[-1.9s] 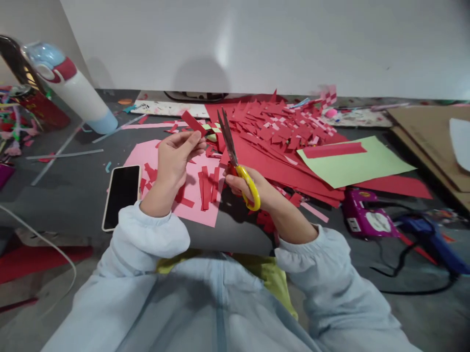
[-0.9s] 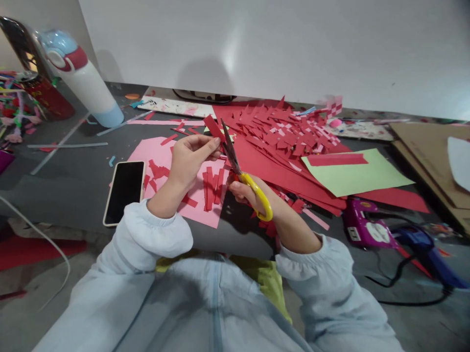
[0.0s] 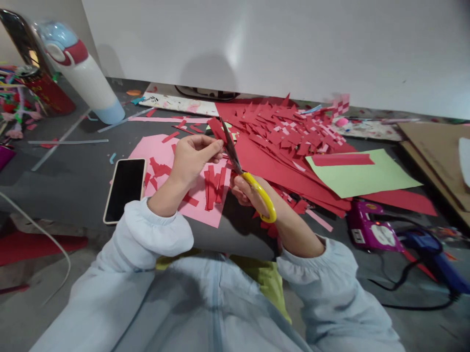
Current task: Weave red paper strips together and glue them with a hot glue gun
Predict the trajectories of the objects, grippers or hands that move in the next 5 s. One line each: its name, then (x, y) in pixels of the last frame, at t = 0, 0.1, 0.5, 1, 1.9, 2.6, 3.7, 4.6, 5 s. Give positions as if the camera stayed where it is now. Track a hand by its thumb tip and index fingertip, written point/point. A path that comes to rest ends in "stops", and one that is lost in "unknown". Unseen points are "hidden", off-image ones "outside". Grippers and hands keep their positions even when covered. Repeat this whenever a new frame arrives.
folded red paper strip: (217, 131) (217, 131) (218, 132) (217, 133) (218, 133) (216, 135) (217, 136) (222, 140) (223, 141)
left hand: (225, 141)/(219, 149) (225, 141)/(219, 149) (227, 141)/(219, 150) (226, 143)/(219, 150) (217, 129)/(216, 149) (222, 131)/(211, 144) (221, 133)/(211, 145) (229, 138)/(218, 147) (228, 139)/(218, 150)

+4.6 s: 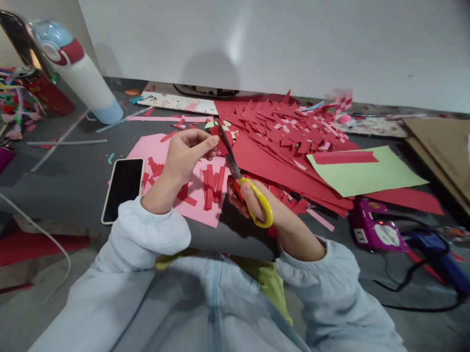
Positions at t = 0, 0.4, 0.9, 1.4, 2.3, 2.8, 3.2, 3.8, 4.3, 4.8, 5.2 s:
scissors with yellow and red handles: (236, 171) (235, 171) (235, 171) (235, 171) (237, 171) (279, 142) (289, 139) (295, 136) (277, 142) (249, 150) (160, 144)
folded red paper strip: (219, 139) (220, 140) (220, 141) (220, 141) (221, 141) (238, 174) (242, 176) (242, 173) (226, 153) (223, 144) (131, 167)
left hand: (225, 136)/(215, 146) (225, 138)/(215, 149) (226, 139)/(216, 149) (226, 140)/(215, 150) (226, 140)/(216, 149) (247, 178)/(233, 179) (256, 170)/(237, 185) (250, 179)/(241, 187) (228, 156)/(227, 165) (216, 152)/(206, 165) (126, 180)/(125, 199)
right hand: (239, 184)/(235, 201) (236, 184)/(236, 199) (232, 180)/(239, 201) (231, 181)/(237, 202) (231, 179)/(235, 201) (243, 163)/(254, 169) (245, 158)/(257, 161) (253, 153)/(259, 155) (260, 164)/(268, 165) (243, 172)/(249, 172) (178, 155)/(182, 153)

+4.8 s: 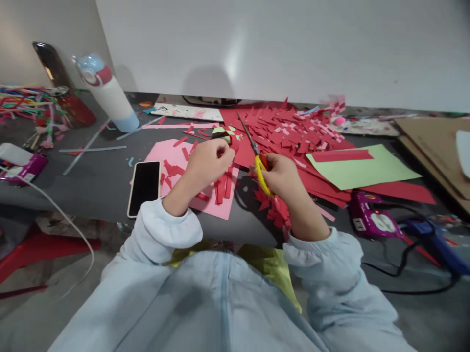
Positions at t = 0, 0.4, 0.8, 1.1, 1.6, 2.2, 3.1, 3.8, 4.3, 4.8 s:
scissors with yellow and red handles: (256, 150) (178, 147) (128, 160) (123, 160) (119, 147) stops
folded red paper strip: (234, 145) (166, 163) (125, 184) (120, 180) (165, 175) (235, 150) (246, 157) (253, 154) (253, 154) (258, 146)
left hand: (229, 151)/(221, 163) (162, 174)/(160, 189) (121, 195)/(121, 208) (116, 193)/(114, 205) (160, 184)/(161, 195) (230, 159)/(225, 167) (251, 150)/(245, 163) (257, 155)/(248, 159) stops
right hand: (251, 169)/(256, 170) (193, 156)/(196, 155) (143, 158)/(145, 156) (140, 157)/(140, 154) (148, 131)/(148, 142) (272, 125)/(242, 140) (250, 162)/(243, 160) (252, 163)/(252, 163) (254, 161)/(251, 160) (274, 145)/(267, 149)

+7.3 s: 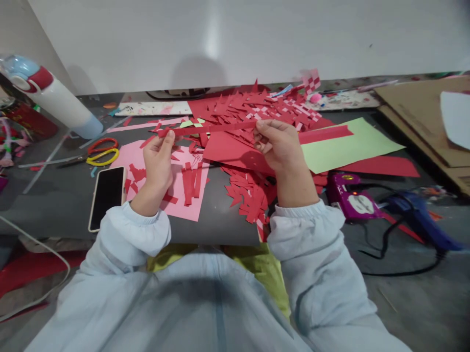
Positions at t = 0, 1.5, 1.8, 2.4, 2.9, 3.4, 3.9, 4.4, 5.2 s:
folded red paper strip: (213, 128) (203, 154) (204, 156) (204, 153) (213, 168) (208, 161) (210, 156) (207, 159) (203, 161)
left hand: (173, 128)/(174, 140) (201, 144)/(196, 155) (204, 148)/(197, 159) (203, 148)/(190, 156) (210, 158)/(205, 157) (207, 156)/(199, 161) (201, 147)/(196, 157) (198, 159)/(191, 166) (187, 165)/(187, 170)
right hand: (252, 123)/(257, 128) (207, 160)/(210, 162) (206, 161)/(212, 164) (210, 162)/(214, 167) (208, 163)/(210, 167) (206, 157)/(207, 169) (216, 157)/(222, 161) (213, 161)/(220, 165) (217, 162)/(223, 163)

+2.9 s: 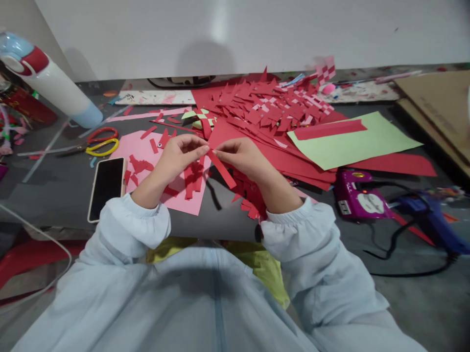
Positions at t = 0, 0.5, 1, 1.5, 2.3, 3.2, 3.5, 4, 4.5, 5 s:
folded red paper strip: (215, 160) (210, 153) (213, 147) (209, 151) (205, 153) (206, 154) (207, 154) (211, 138) stops
left hand: (213, 149)/(207, 149) (209, 147)/(201, 153) (204, 138)/(198, 149) (200, 151)/(192, 158) (188, 157)/(188, 162) (185, 158)/(183, 163) (184, 158)/(180, 163) (193, 141)/(188, 141) (196, 140)/(166, 135) (195, 140)/(163, 137)
right hand: (211, 156)/(213, 160) (209, 148)/(209, 162) (219, 149)/(225, 153) (216, 154)/(223, 158) (220, 154)/(226, 156) (223, 157)/(229, 156) (227, 155)/(231, 153) (230, 139)/(233, 138) (231, 137)/(243, 128) (230, 137)/(243, 131)

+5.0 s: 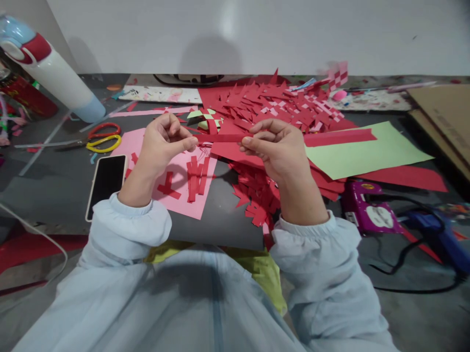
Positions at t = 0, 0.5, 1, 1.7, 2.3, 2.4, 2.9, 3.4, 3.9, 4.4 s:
folded red paper strip: (220, 138) (219, 138) (219, 138) (216, 152) (209, 147) (206, 148) (211, 159) (211, 158) (212, 159) (210, 154)
left hand: (203, 141)/(169, 136) (202, 138)/(170, 137) (201, 139)/(171, 137) (207, 154)/(187, 146) (219, 158)/(211, 155) (217, 152)/(208, 155) (213, 143)/(203, 150) (210, 140)/(203, 146) (217, 157)/(206, 162) (211, 146)/(204, 153)
right hand: (240, 140)/(253, 134) (239, 142)/(248, 136) (239, 144)/(248, 136) (222, 154)/(225, 158) (218, 152)/(217, 155) (214, 157)/(214, 159) (210, 166)/(213, 167) (210, 168)/(213, 167) (212, 167)/(214, 166) (223, 174)/(216, 161)

